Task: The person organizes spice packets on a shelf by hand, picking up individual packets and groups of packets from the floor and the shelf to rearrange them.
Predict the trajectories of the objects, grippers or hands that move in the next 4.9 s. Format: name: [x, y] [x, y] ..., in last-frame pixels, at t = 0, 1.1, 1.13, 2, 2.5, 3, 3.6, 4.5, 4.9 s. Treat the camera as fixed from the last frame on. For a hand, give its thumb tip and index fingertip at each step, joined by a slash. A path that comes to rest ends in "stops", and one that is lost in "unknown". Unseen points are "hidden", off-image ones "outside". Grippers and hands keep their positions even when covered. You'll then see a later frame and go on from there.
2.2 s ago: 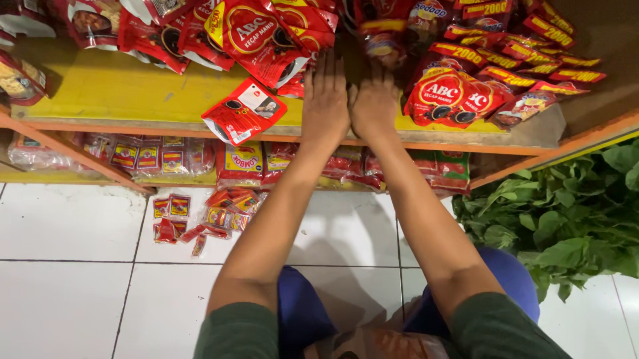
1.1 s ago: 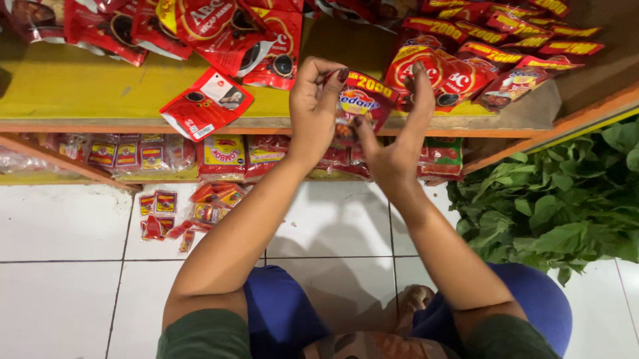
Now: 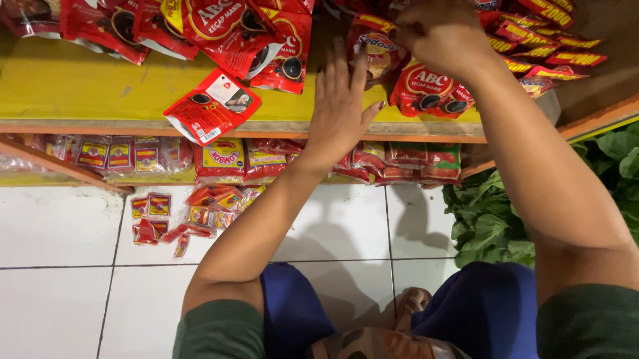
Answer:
dark red Sedaap pouch: [374, 48] hidden hidden [375, 75] stops
large red ABC soy sauce pouch: [224, 26] [224, 26] [224, 26] [270, 58] [271, 179] [289, 188] [297, 230] [309, 227] [309, 227]
small red ABC soy sauce pouch: [285, 52] [285, 52] [285, 52] [285, 52] [285, 52] [285, 52] [285, 52] [285, 52] [307, 127]
left hand: [380, 103]/[358, 47] [309, 101]/[270, 57] [299, 102]/[259, 60] [252, 132]/[212, 94] [256, 180]/[253, 168] [261, 186]/[268, 179] [280, 227]/[284, 227] [272, 140]/[234, 101] [274, 148]/[250, 112]
right hand: [398, 33]/[400, 21] [314, 72]/[305, 40] [301, 74]/[291, 39] [296, 101]/[289, 83] [272, 198]/[271, 159] [290, 214]/[284, 185] [312, 226]/[307, 225] [273, 130]/[278, 83] [326, 149]/[310, 135]

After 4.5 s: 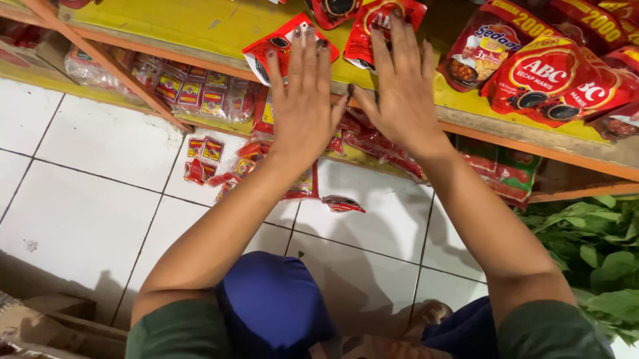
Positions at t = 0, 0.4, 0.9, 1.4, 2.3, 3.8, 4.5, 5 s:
dark red Sedaap pouch: [483, 48] [483, 48] [483, 48] [483, 48] hidden [540, 63] [563, 66] [563, 66]
small red ABC soy sauce pouch: [383, 30] [402, 85] [532, 137] [523, 136] [388, 200] [366, 182] stops
pair of red ABC pouches: [557, 82] [557, 82] [557, 82] [546, 75] [395, 221] [390, 202] stops
left hand: [348, 97]/[322, 45] [352, 103]/[338, 58] [454, 123]/[462, 114] [470, 123]/[469, 123] [374, 195]/[375, 194] [528, 108]/[514, 37] [548, 112]/[553, 33] [538, 132]/[555, 55]
right hand: [353, 85]/[376, 31] [403, 118]/[393, 96] [499, 173]/[523, 141] [573, 85]/[627, 47] [409, 218]/[410, 219] [608, 69]/[614, 62] [573, 132]/[589, 109] [559, 126]/[578, 100]

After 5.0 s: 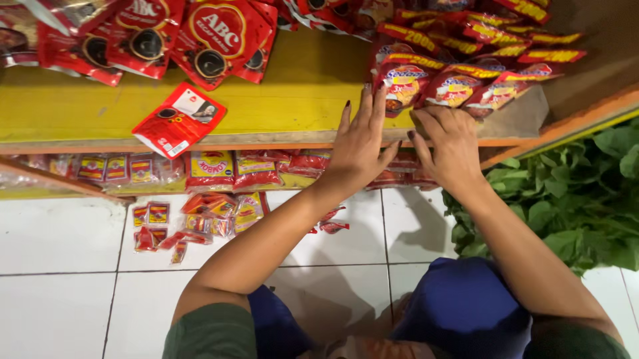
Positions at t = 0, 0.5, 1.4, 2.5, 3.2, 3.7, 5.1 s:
bunch of small red ABC sachets: hidden hidden hidden [313, 230] [325, 260] [323, 254] [323, 254]
left hand: [400, 144]/[382, 85] [270, 77]/[244, 35] [258, 72]/[223, 34] [286, 226]/[294, 217] [331, 265]/[331, 253] [297, 95]/[282, 57] [299, 92]/[280, 49]
right hand: [414, 135]/[417, 112] [284, 87]/[274, 35] [303, 2]/outside [326, 247]/[313, 244] [323, 274]/[314, 266] [321, 139]/[300, 127] [305, 82]/[304, 53]

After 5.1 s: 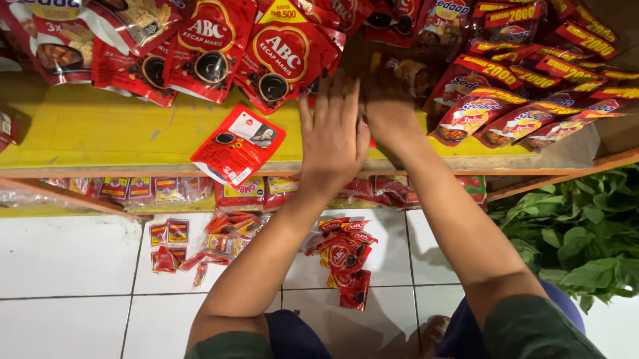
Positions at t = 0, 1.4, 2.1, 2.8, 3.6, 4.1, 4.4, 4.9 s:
small red ABC pouch with yellow corner: hidden [332, 121] [329, 120] [320, 203] [297, 198] [308, 208] [316, 211] [324, 202]
handful of red ABC pouches: hidden [363, 93] [376, 58] [365, 121] [356, 141] [419, 199] [373, 278] [363, 245]
left hand: [363, 121]/[350, 78] [371, 141]/[357, 118] [365, 148]/[358, 112] [314, 201]/[319, 193] [289, 194]/[290, 183] [300, 206]/[302, 195] [309, 205]/[310, 194] [311, 198]/[319, 192]
right hand: [358, 108]/[358, 79] [380, 50]/[374, 11] [369, 126]/[370, 92] [358, 202]/[359, 169] [344, 161]/[333, 142] [427, 191]/[434, 186] [369, 297]/[354, 286] [358, 285]/[342, 262]

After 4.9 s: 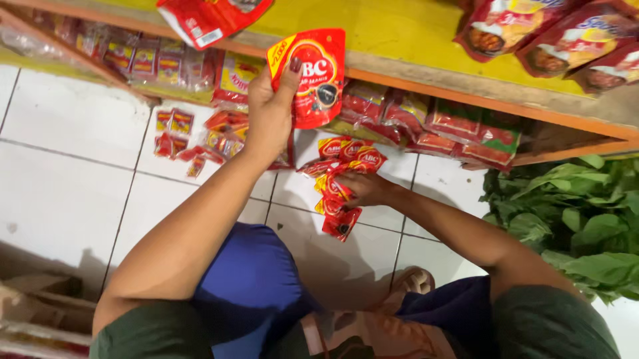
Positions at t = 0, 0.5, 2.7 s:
small red ABC pouch with yellow corner: [310, 78] [368, 119] [360, 174]
handful of red ABC pouches: [361, 168] [363, 150] [363, 150]
left hand: [294, 67]/[308, 66] [355, 99]/[365, 94] [372, 114]/[369, 47]
right hand: [345, 204]/[334, 180] [392, 109]/[394, 106] [452, 116]/[453, 112]

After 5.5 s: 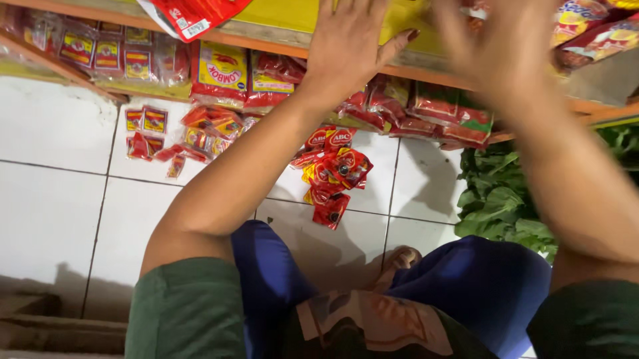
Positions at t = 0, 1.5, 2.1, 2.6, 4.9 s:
large red ABC soy sauce pouch: hidden [362, 147] outside outside outside
left hand: [402, 44]/outside [329, 120]/[335, 61] outside outside [455, 8]/outside

